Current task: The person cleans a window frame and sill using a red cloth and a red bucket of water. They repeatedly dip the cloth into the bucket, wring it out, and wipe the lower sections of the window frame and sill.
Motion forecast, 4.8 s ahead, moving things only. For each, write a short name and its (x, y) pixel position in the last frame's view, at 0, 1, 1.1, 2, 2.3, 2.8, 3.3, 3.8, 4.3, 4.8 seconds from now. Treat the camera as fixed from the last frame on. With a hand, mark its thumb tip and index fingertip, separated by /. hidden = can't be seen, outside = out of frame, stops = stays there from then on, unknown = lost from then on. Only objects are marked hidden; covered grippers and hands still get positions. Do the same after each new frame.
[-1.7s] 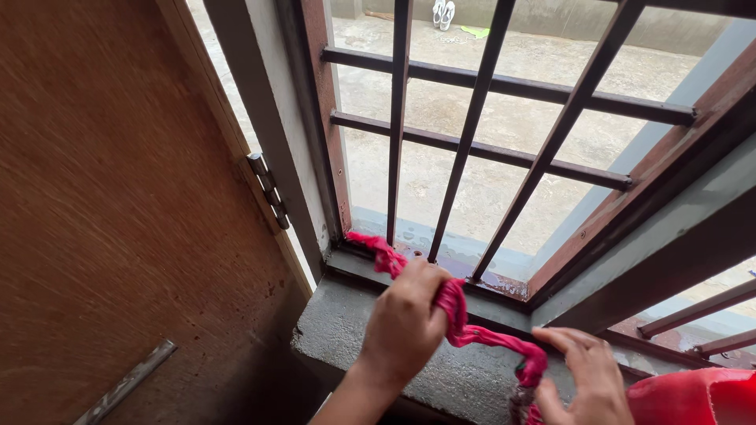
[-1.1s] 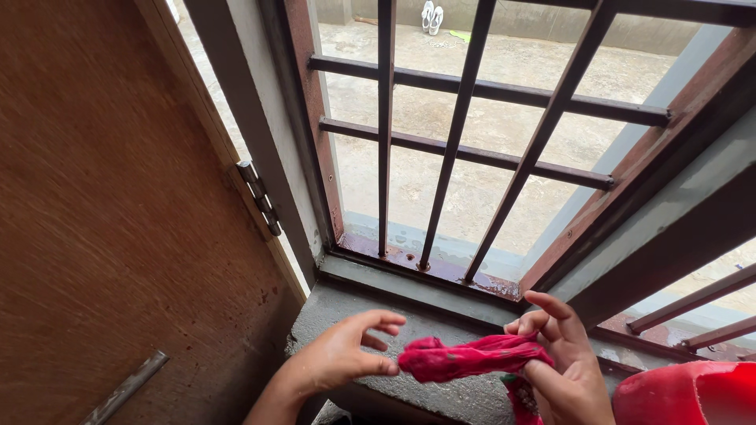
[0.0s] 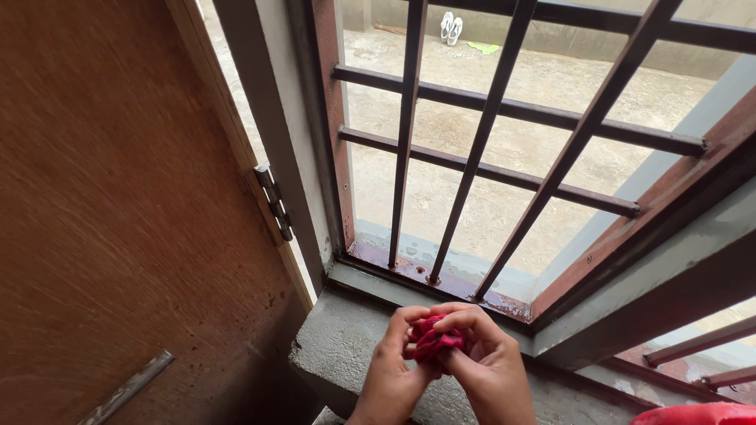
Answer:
red cloth: (435, 340) (378, 289) (394, 293) (419, 290) (406, 277) (385, 268) (386, 269) (392, 277) (389, 267) (392, 294)
left hand: (445, 351)/(436, 314) (394, 315)/(391, 272) (408, 319)/(405, 276) (431, 287)/(421, 253) (405, 292)/(405, 264) (379, 295)/(385, 264) (388, 306)/(391, 267) (387, 299)/(388, 287) (384, 300)/(391, 268) (380, 322)/(387, 305)
right hand: (437, 348)/(437, 328) (428, 308)/(422, 281) (431, 306)/(425, 278) (425, 307)/(429, 271) (421, 298)/(415, 268) (392, 281)/(398, 256) (395, 261)/(396, 243) (398, 281)/(396, 265) (391, 271)/(398, 246) (397, 311)/(397, 286)

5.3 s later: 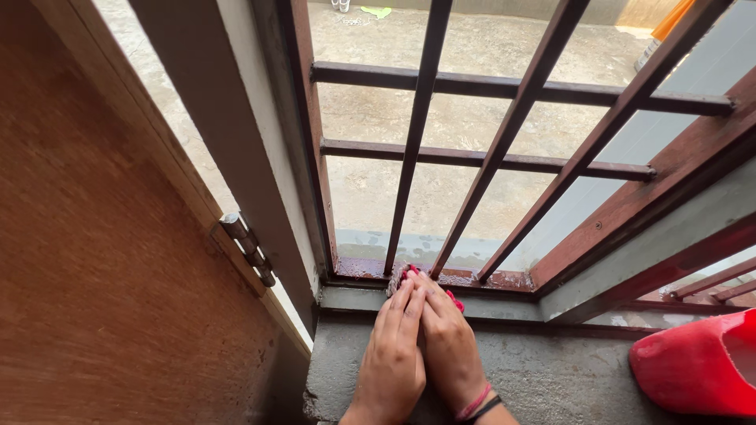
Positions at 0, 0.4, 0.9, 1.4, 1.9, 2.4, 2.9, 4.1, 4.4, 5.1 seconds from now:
red cloth: (416, 281) (476, 304) (441, 304) (357, 297) (459, 307) (427, 309) (362, 294) (440, 315) (395, 315) (493, 320)
left hand: (408, 338)/(417, 286) (484, 353)/(495, 309) (457, 347)/(451, 303) (356, 327)/(359, 296) (451, 333)/(457, 302) (418, 326)/(421, 298) (359, 316)/(361, 291) (427, 306)/(427, 310) (386, 314)/(390, 303) (480, 338)/(483, 311)
right hand: (417, 312)/(410, 277) (480, 335)/(485, 306) (451, 338)/(449, 307) (374, 327)/(363, 307) (479, 327)/(467, 306) (444, 308)/(432, 296) (371, 315)/(368, 292) (454, 313)/(442, 304) (410, 310)/(400, 304) (507, 331)/(496, 309)

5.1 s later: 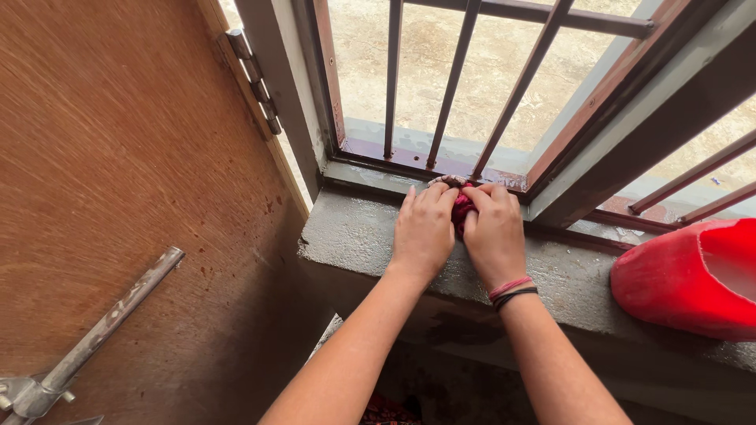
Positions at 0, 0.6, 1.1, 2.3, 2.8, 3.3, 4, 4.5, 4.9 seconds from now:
red cloth: (462, 199) (359, 185) (364, 184) (486, 246) outside outside outside outside outside
left hand: (447, 214)/(454, 191) (342, 206)/(346, 177) (368, 214)/(372, 177) (470, 255)/(477, 232) outside (746, 296)/(721, 285) (743, 269)/(718, 257) outside/(755, 260) (671, 289)/(659, 286)
right hand: (472, 210)/(466, 191) (364, 206)/(357, 174) (391, 212)/(383, 180) (508, 255)/(497, 238) outside outside outside outside (706, 296)/(689, 281)

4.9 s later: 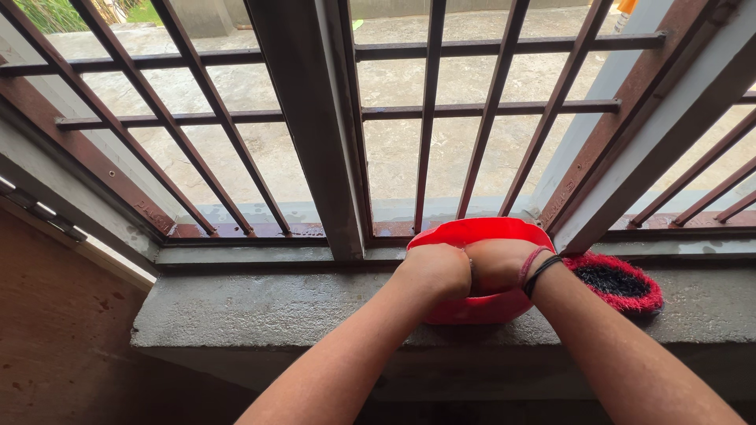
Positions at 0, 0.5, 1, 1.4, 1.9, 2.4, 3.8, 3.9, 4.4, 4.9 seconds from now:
red cloth: (487, 233) (492, 222) (474, 272) (482, 259) (493, 238) hidden (498, 252) (497, 250) (501, 232) (506, 211)
left hand: (453, 281)/(453, 279) (481, 248)/(476, 220) (447, 285)/(447, 283) (446, 276)/(451, 267) (435, 271)/(454, 261) (449, 279)/(449, 275) (475, 269)/(456, 262) (472, 275)/(455, 268) (456, 272)/(460, 267) (505, 257)/(502, 233)
right hand: (470, 281)/(463, 270) (494, 194)/(506, 179) (488, 263)/(471, 267) (481, 272)/(466, 270) (513, 213)/(484, 228) (472, 270)/(461, 276) (502, 263)/(486, 262) (505, 261)/(489, 257) (481, 286)/(470, 286) (522, 186)/(503, 181)

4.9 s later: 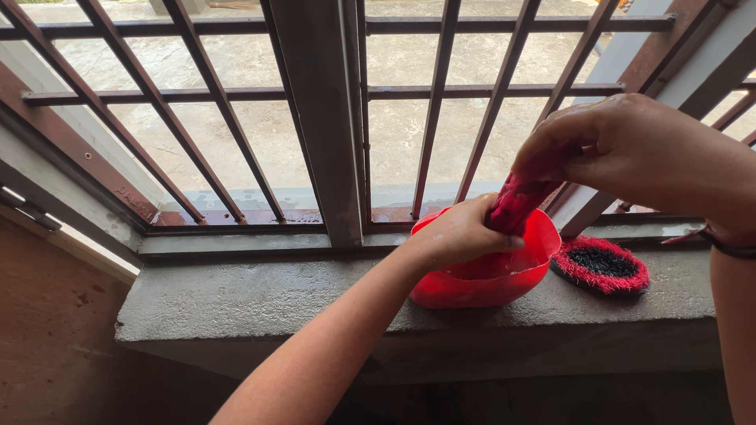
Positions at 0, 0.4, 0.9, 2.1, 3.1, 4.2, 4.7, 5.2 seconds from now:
red cloth: (520, 198) (507, 198) (495, 188) hidden hidden (496, 196) (500, 175) (277, 249)
left hand: (516, 244)/(511, 221) (495, 187)/(491, 165) (480, 183)/(484, 153) (454, 262)/(454, 261) (457, 265)/(459, 265) (461, 207)/(460, 173) (511, 243)/(517, 237) (284, 267)/(288, 258)
right hand: (542, 173)/(521, 168) (520, 229)/(520, 162) (495, 216)/(488, 175) (480, 273)/(480, 265) (486, 281)/(474, 260) (494, 199)/(475, 190) (493, 177)/(475, 169) (271, 261)/(262, 218)

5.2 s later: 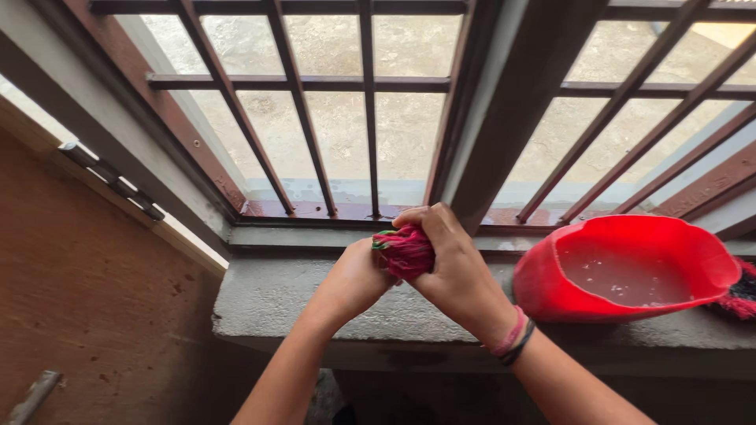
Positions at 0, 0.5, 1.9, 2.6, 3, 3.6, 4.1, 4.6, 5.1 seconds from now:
red cloth: (404, 251) (356, 254) (354, 291) (268, 276) (237, 265) (253, 303) (302, 297) (436, 308) (470, 308)
left hand: (404, 269)/(404, 259) (333, 269)/(340, 233) (339, 300)/(351, 280) (253, 293)/(266, 272) (234, 269)/(245, 249) (246, 312)/(258, 291) (299, 307)/(303, 290) (423, 321)/(430, 302) (445, 323)/(460, 300)
right hand: (408, 267)/(403, 220) (357, 281)/(352, 242) (355, 310)/(348, 285) (272, 299)/(261, 280) (248, 275)/(236, 258) (265, 311)/(252, 300) (321, 304)/(299, 296) (452, 320)/(433, 308) (472, 323)/(456, 303)

